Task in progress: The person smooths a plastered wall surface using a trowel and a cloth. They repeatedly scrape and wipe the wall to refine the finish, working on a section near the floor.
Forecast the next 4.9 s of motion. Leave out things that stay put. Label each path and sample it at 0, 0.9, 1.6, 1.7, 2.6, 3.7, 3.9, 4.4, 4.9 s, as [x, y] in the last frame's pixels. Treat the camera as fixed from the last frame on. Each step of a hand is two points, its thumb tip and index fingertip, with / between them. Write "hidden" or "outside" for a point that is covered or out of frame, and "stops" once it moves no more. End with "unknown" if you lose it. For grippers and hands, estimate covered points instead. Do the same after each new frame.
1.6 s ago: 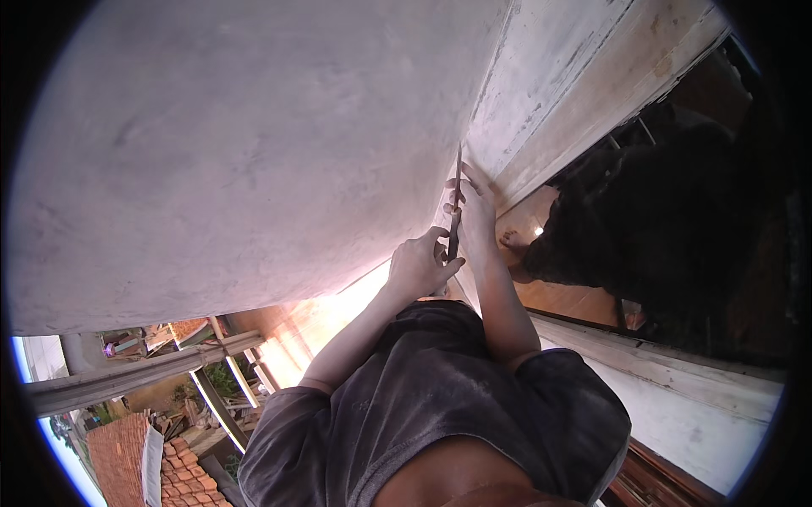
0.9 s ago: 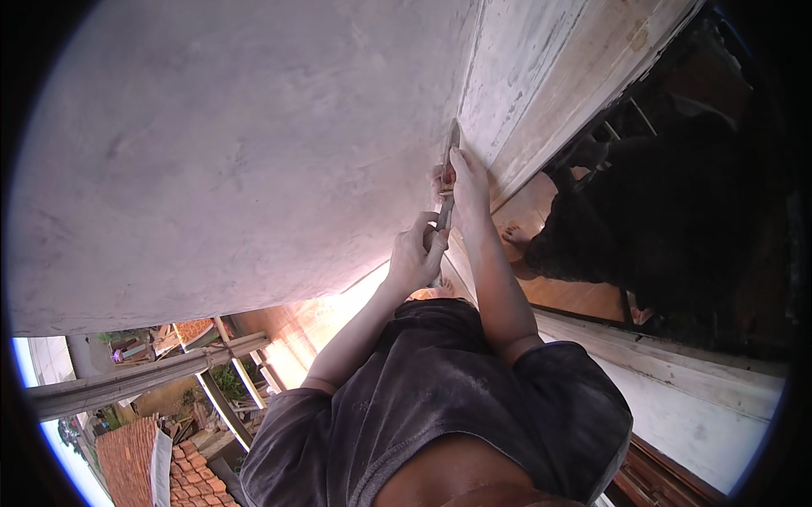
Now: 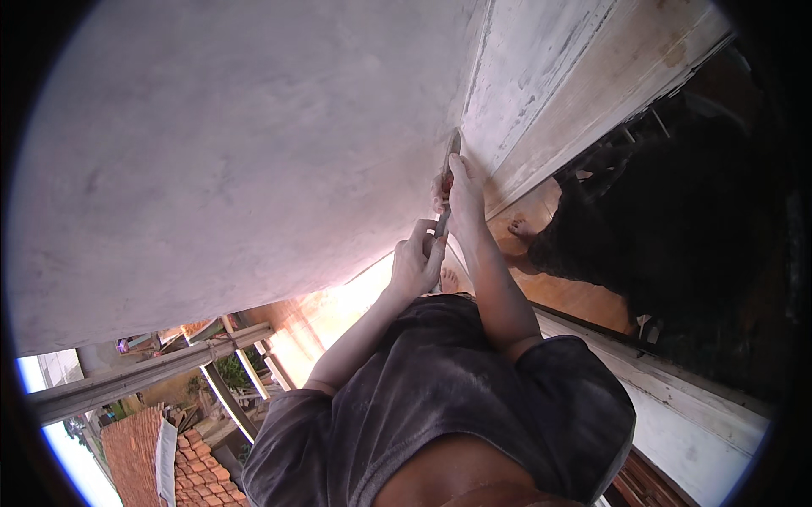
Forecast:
knife with floral blade: [447, 193] [443, 194] [434, 201] [434, 200] [426, 197] [482, 273] [486, 277] [483, 271] [417, 210]
folded sanding cloth: [428, 245] [423, 245] [421, 275] [419, 275] [407, 270] [460, 156] [460, 159] [441, 178] [264, 272]
left hand: [440, 239]/[436, 231] [436, 238]/[431, 232] [423, 231]/[423, 228] [419, 233]/[420, 228] [406, 225]/[410, 222] [458, 143]/[446, 149] [457, 142]/[446, 152] [435, 170]/[432, 176] [254, 269]/[250, 279]
right hand: [453, 155]/[446, 170] [449, 162]/[442, 177] [445, 163]/[436, 173] [443, 163]/[435, 171] [440, 160]/[432, 167] [487, 240]/[480, 252] [491, 242]/[484, 253] [485, 237]/[481, 247] [413, 211]/[414, 210]

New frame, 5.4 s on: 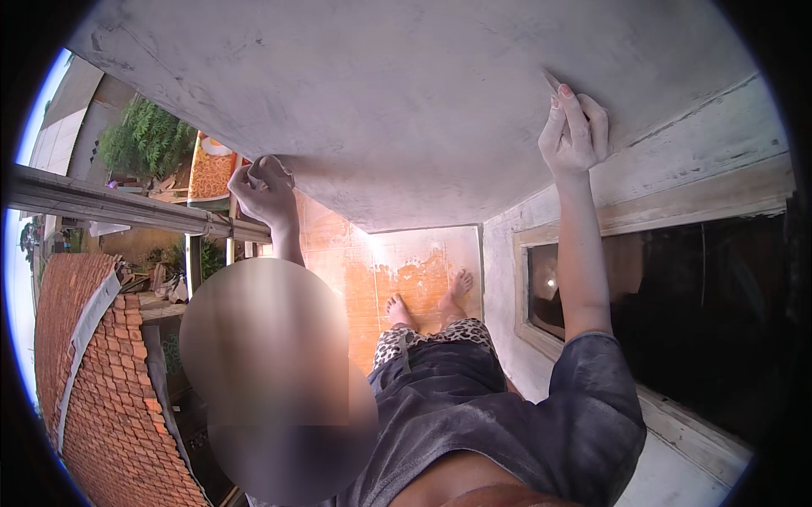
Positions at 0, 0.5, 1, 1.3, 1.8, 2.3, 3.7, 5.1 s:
knife with floral blade: [566, 108] [580, 101] [551, 160] [482, 151] [529, 164] [487, 140] [383, 163] hidden
folded sanding cloth: [270, 171] [258, 170] [283, 165] [306, 170] [318, 177] [322, 171] [344, 190] [372, 222]
left hand: [261, 161]/[248, 170] [249, 162]/[244, 160] [290, 167]/[267, 164] [311, 171]/[282, 171] [319, 178]/[294, 177] [324, 176]/[305, 171] [344, 190]/[329, 183] [363, 220]/[364, 218]
right hand: [555, 95]/[561, 86] [572, 89]/[579, 80] [533, 108]/[536, 97] [477, 137]/[466, 133] [497, 125]/[495, 114] [481, 125]/[469, 122] [374, 156]/[354, 163] unknown

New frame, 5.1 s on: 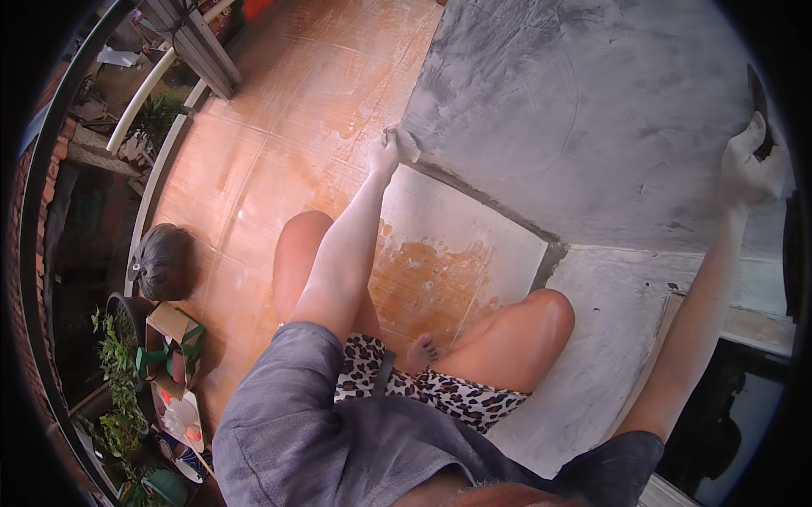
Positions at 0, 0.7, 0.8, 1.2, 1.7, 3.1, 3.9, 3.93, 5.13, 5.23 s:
knife with floral blade: hidden [483, 110] [485, 109] [477, 116] [461, 126] [465, 132] [455, 155] stops
folded sanding cloth: [405, 144] [437, 132] [433, 117] [426, 115] [425, 129] [443, 151] [400, 134] [399, 134] [402, 126] [402, 127]
left hand: [393, 130]/[394, 132] [427, 106]/[437, 122] [435, 95]/[447, 116] [435, 91]/[447, 110] [423, 101]/[447, 128] [426, 106]/[440, 125] [419, 120]/[401, 114] [416, 120]/[395, 112] [423, 116]/[411, 94] [426, 119]/[410, 94]

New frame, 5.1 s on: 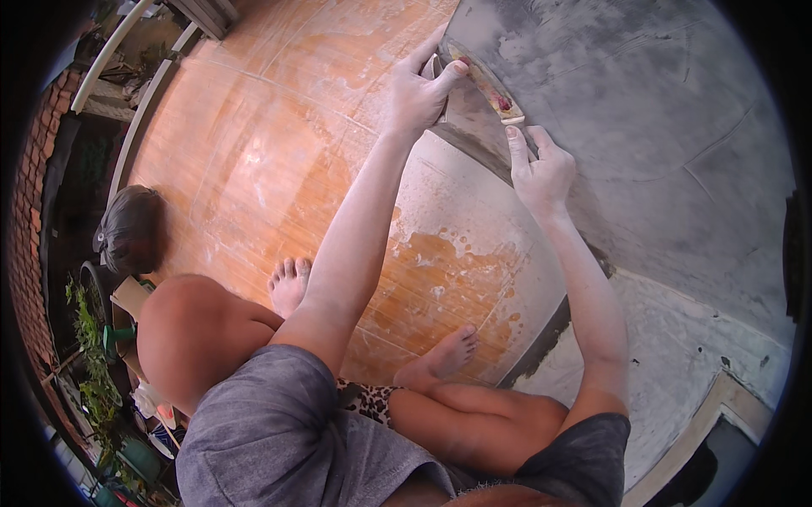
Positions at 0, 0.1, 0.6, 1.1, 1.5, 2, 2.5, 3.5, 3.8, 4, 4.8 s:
knife with floral blade: [511, 118] [510, 119] [508, 117] [513, 104] [508, 111] [512, 109] [513, 114] [539, 116] [538, 75] [532, 76] [547, 82]
folded sanding cloth: [434, 71] [433, 72] [434, 72] [433, 58] [430, 69] [432, 63] [435, 66] [461, 53] [468, 48] [462, 51] [463, 66]
left hand: [470, 60]/[452, 30] [473, 65]/[451, 28] [474, 68]/[450, 27] [470, 53]/[451, 22] [468, 63]/[450, 20] [461, 53]/[448, 30] [471, 57]/[453, 23] [514, 50]/[471, 10] [516, 39]/[467, 0] [510, 33]/outside [508, 60]/[455, 23]
right hand: [507, 129]/[521, 132] [507, 128]/[520, 132] [504, 128]/[518, 138] [507, 115]/[524, 129] [506, 123]/[522, 137] [508, 117]/[524, 127] [510, 124]/[526, 137] [535, 131]/[541, 100] [561, 141]/[543, 78] [556, 141]/[535, 81] [554, 116]/[545, 67]

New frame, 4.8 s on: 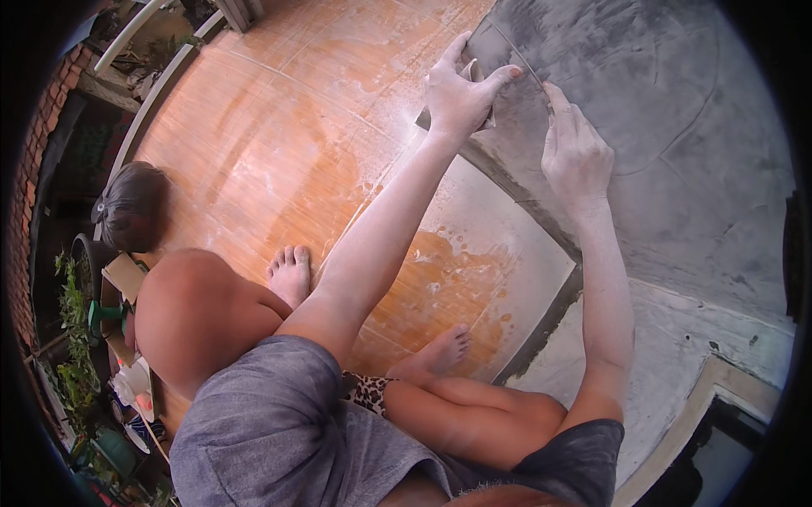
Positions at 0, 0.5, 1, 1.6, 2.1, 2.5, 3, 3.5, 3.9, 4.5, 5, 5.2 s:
knife with floral blade: [544, 91] [556, 70] [552, 63] [589, 119] [590, 118] [582, 129] [594, 122] [594, 123] [586, 123] [598, 125] [574, 133] [586, 131]
folded sanding cloth: [475, 75] [447, 27] hidden hidden hidden hidden hidden hidden hidden hidden hidden hidden
left hand: [513, 71]/[470, 38] [480, 20]/[478, 2] [482, 23]/[481, 13] [489, 22]/[495, 17] [463, 17]/[480, 20] [453, 29]/[474, 27] [472, 21]/[477, 21] [472, 26]/[480, 24] [479, 32]/[478, 26] [478, 23]/[482, 20] [479, 35]/[482, 27] [467, 38]/[470, 31]
right hand: [550, 120]/[544, 77] [556, 79]/[535, 44] [537, 59]/[536, 38] [520, 45]/[516, 30] [521, 50]/[511, 27] [516, 52]/[501, 38] [525, 39]/[506, 32] [521, 52]/[505, 38] [519, 52]/[504, 42] [529, 52]/[512, 37] [520, 50]/[504, 40] [521, 51]/[507, 41]

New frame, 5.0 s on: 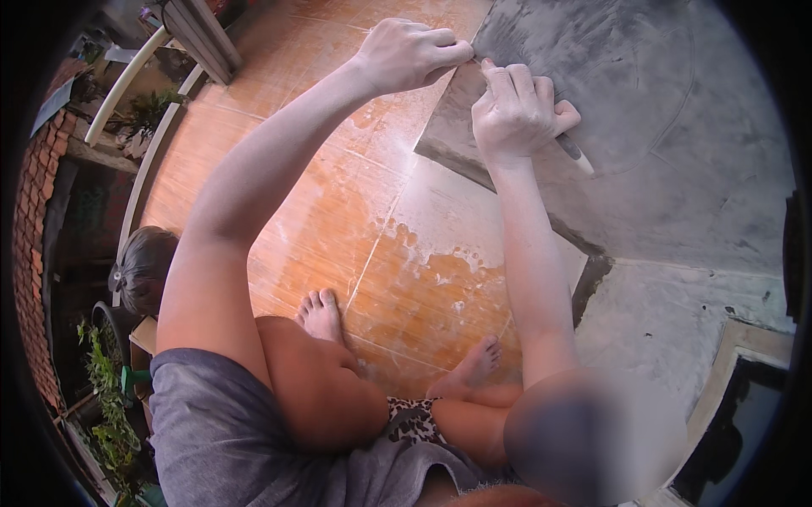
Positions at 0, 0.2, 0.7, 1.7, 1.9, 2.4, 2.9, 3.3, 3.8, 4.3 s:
knife with floral blade: [567, 143] [577, 139] [591, 136] [583, 134] [545, 146] [486, 128] [524, 127] [518, 133] stops
folded sanding cloth: hidden hidden hidden hidden hidden [406, 76] [418, 81] [436, 81] [440, 84] [442, 86]
left hand: [462, 62]/[463, 54] [451, 66]/[452, 60] [457, 59]/[462, 54] [448, 49]/[454, 44] [441, 76]/[440, 70] [412, 81]/[415, 75] [453, 89]/[439, 69] [464, 93]/[476, 34] [462, 91]/[464, 68] [449, 97]/[453, 85]
right hand: [503, 72]/[487, 65] [505, 73]/[490, 65] [507, 66]/[494, 63] [504, 61]/[490, 60] [479, 83]/[468, 82] [481, 137]/[488, 122] [517, 135]/[536, 133] [511, 139]/[532, 145] [505, 140]/[533, 150] [502, 138]/[533, 150]

